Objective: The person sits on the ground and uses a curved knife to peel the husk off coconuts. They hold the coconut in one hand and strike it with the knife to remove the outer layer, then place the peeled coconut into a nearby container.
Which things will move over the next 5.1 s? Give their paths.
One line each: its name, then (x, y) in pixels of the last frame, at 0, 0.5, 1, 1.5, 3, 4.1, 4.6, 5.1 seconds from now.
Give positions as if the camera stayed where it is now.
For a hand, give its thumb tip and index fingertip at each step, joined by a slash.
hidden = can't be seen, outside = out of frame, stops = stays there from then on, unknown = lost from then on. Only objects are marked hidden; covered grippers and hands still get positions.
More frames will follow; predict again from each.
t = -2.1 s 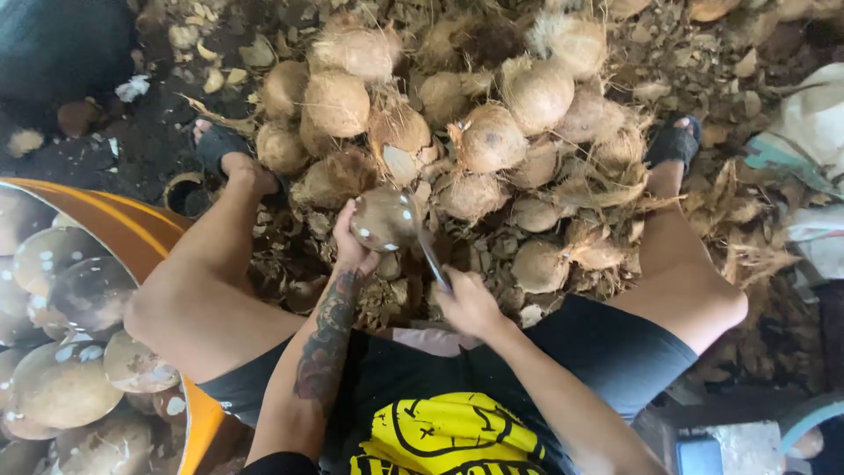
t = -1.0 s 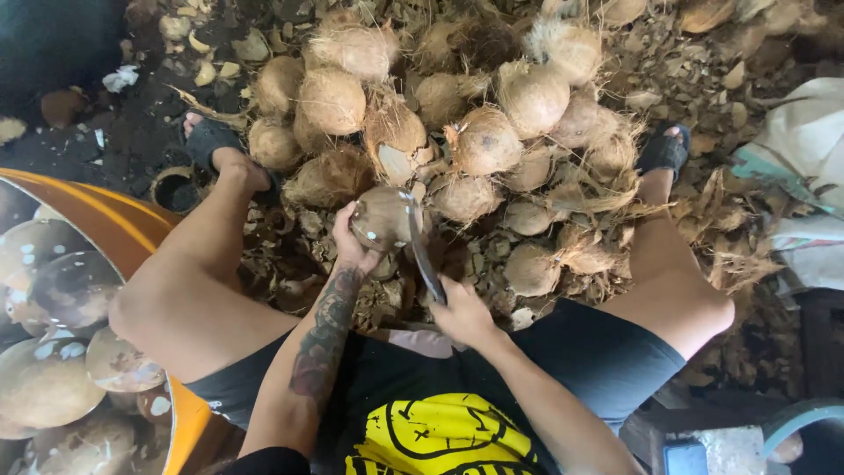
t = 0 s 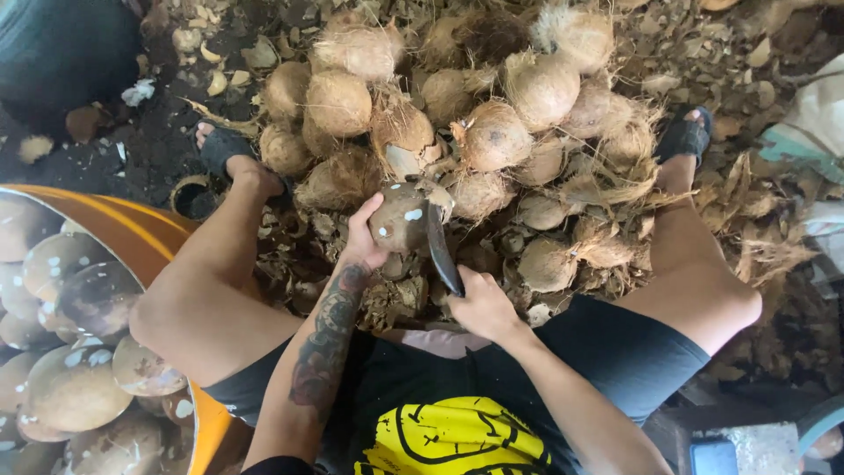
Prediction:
shelled brown coconut with white spots: (400, 218) (393, 219) (399, 217) (403, 219) (412, 235) (409, 231) (416, 211) (35, 162)
curved knife: (442, 251) (511, 225) (452, 250) (447, 256) (466, 238) (457, 253) hidden hidden
left hand: (380, 195)/(399, 197) (356, 192)/(389, 194) (358, 197)/(395, 192) (374, 192)/(401, 195) (379, 204)/(424, 214) (374, 210)/(398, 214) (382, 194)/(383, 191) outside
right hand: (455, 300)/(455, 299) (466, 271)/(471, 285) (455, 287)/(460, 266) (460, 294)/(462, 281) (455, 260)/(469, 279) (465, 286)/(479, 255) (357, 252)/(400, 207) outside

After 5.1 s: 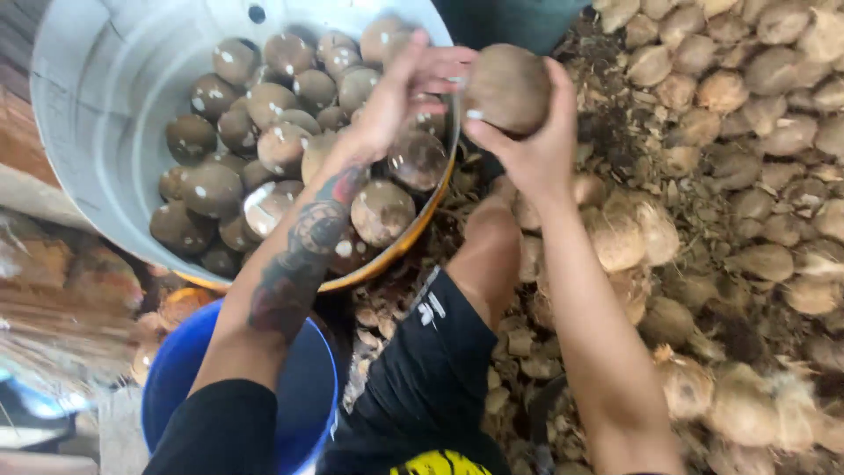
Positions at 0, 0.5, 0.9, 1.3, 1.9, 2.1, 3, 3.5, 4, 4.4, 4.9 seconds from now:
shelled brown coconut with white spots: (506, 90) (424, 67) (419, 73) (402, 69) stops
curved knife: hidden hidden hidden (549, 413) (549, 413) (549, 413) (549, 413) (522, 410) (724, 450) (565, 421) (564, 429)
fibrous reddish-brown coconut: (558, 276) (558, 276) (558, 276) (558, 276) (560, 281) (559, 283) (596, 348) (562, 307) (553, 317) (548, 326) (548, 309)
left hand: (422, 44)/(476, 65) (366, 2)/(409, 34) (391, 41)/(395, 44) (526, 69)/(517, 75) (557, 319)/(576, 267) (564, 318)/(582, 270) (603, 300)/(596, 317) (562, 270)/(559, 281) (557, 281)/(554, 305) (563, 288)/(554, 307) (548, 276)/(548, 299)
right hand: (473, 131)/(542, 71) (406, 65)/(444, 36) (426, 70)/(457, 42) (612, 154)/(644, 147) (630, 445)/(631, 437) (586, 470)/(584, 467) (628, 405)/(651, 395) (517, 458)/(518, 467) outside (543, 466)/outside (538, 467)/outside

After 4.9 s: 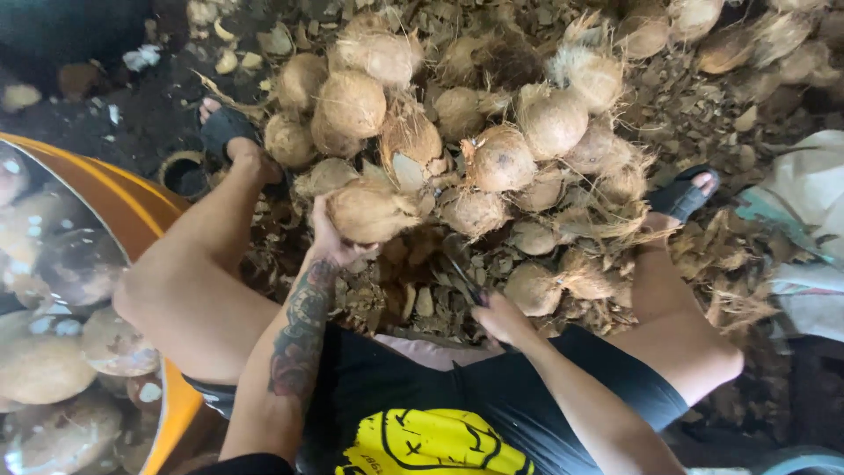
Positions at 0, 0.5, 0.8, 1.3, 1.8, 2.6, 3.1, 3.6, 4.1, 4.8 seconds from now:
curved knife: (464, 277) (444, 259) (497, 307) stops
fibrous reddish-brown coconut: (369, 211) (378, 245) (411, 258) (417, 262) (435, 261) (426, 257) (436, 254) (456, 276) (441, 245) (436, 272)
left hand: (332, 194)/(364, 202) (363, 194)/(380, 227) (403, 216)/(416, 234) (413, 221)/(434, 239) (445, 197)/(459, 215) (428, 211)/(438, 224) (440, 258)/(443, 218) (451, 274)/(465, 236) (427, 217)/(437, 218) (447, 235)/(440, 230)
right hand: (472, 321)/(482, 331) (488, 293)/(491, 275) (440, 241)/(435, 233) (480, 180)/(445, 204) (581, 169)/(535, 169) (436, 199)/(430, 228) (542, 190)/(503, 213) (660, 201)/(612, 215) (463, 260)/(477, 223) (443, 259)/(447, 251)

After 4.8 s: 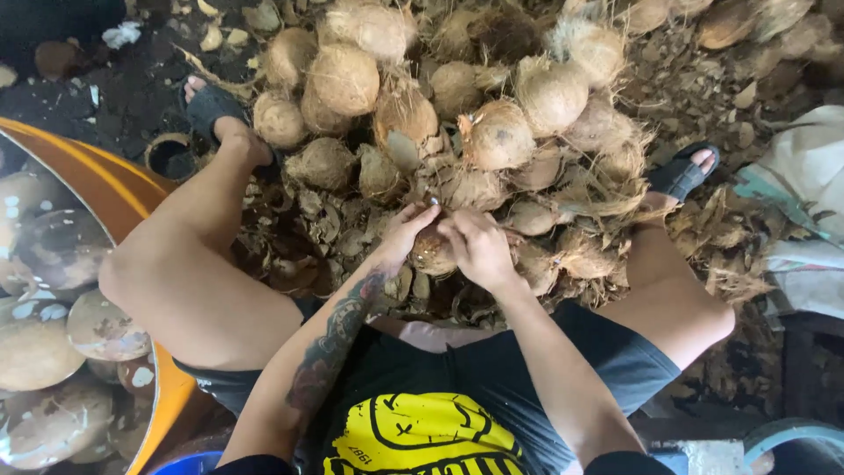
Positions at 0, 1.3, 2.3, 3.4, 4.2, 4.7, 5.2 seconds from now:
curved knife: (434, 202) (434, 202) (434, 202) (434, 202) (434, 202) (434, 202) (441, 244)
fibrous reddish-brown coconut: (435, 247) (443, 262) (435, 264) (436, 254) (438, 254) (396, 208) (359, 192)
left hand: (446, 208)/(438, 205) (447, 276)/(456, 227) (454, 286)/(450, 240) (440, 277)/(442, 214) (430, 257)/(445, 205) (377, 173)/(407, 168) (323, 165)/(357, 158)
right hand: (442, 233)/(446, 225) (546, 208)/(550, 201) (473, 234)/(475, 240) (485, 220)/(489, 220) (538, 200)/(532, 198) (563, 212)/(582, 197) (476, 276)/(476, 269)

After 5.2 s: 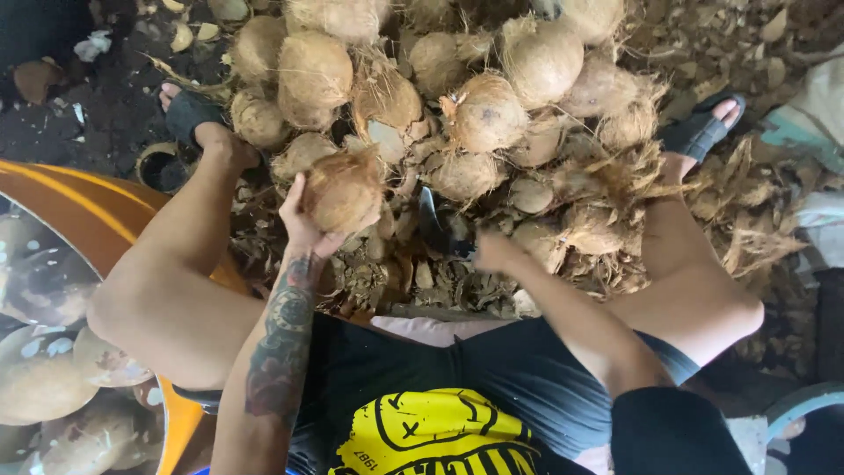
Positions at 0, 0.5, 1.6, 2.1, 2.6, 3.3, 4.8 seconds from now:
curved knife: (440, 232) (431, 240) (482, 317) (545, 296) (519, 294) (539, 379) (447, 262)
fibrous reddish-brown coconut: (343, 193) (343, 193) (380, 209) (378, 206) (381, 206) (381, 213) (386, 212)
left hand: (299, 171)/(337, 156) (300, 170)/(337, 164) (349, 176)/(378, 181) (342, 182)/(373, 181) (354, 184)/(376, 182) (359, 194)/(375, 180) (348, 186)/(377, 178)
right hand: (483, 258)/(483, 250) (472, 272)/(472, 242) (443, 314)/(449, 313) (449, 337)/(450, 344) (447, 345)/(444, 350) (452, 325)/(453, 351) (451, 312)/(457, 330)

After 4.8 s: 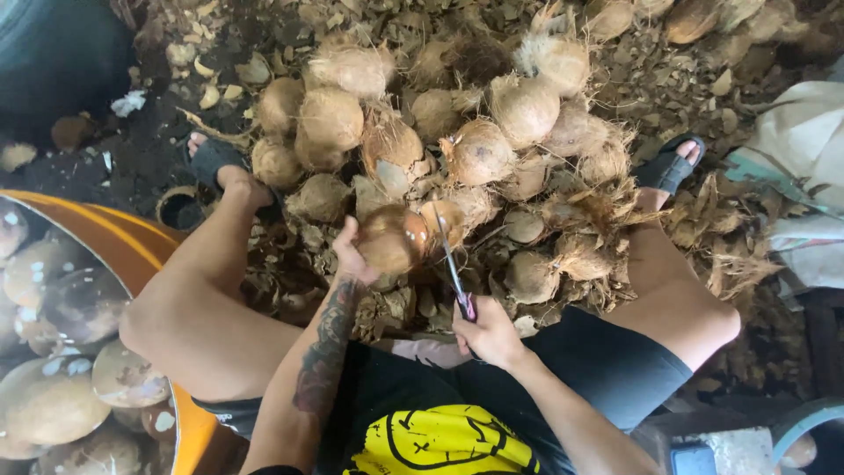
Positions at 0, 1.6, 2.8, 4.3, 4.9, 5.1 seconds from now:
curved knife: (452, 267) (434, 277) (461, 287) (486, 285) (438, 285) (456, 272)
right hand: (455, 325)/(461, 341) (437, 330)/(451, 345) (451, 328)/(456, 337) (447, 327)/(450, 326) (448, 328)/(456, 341) (461, 330)/(467, 344)

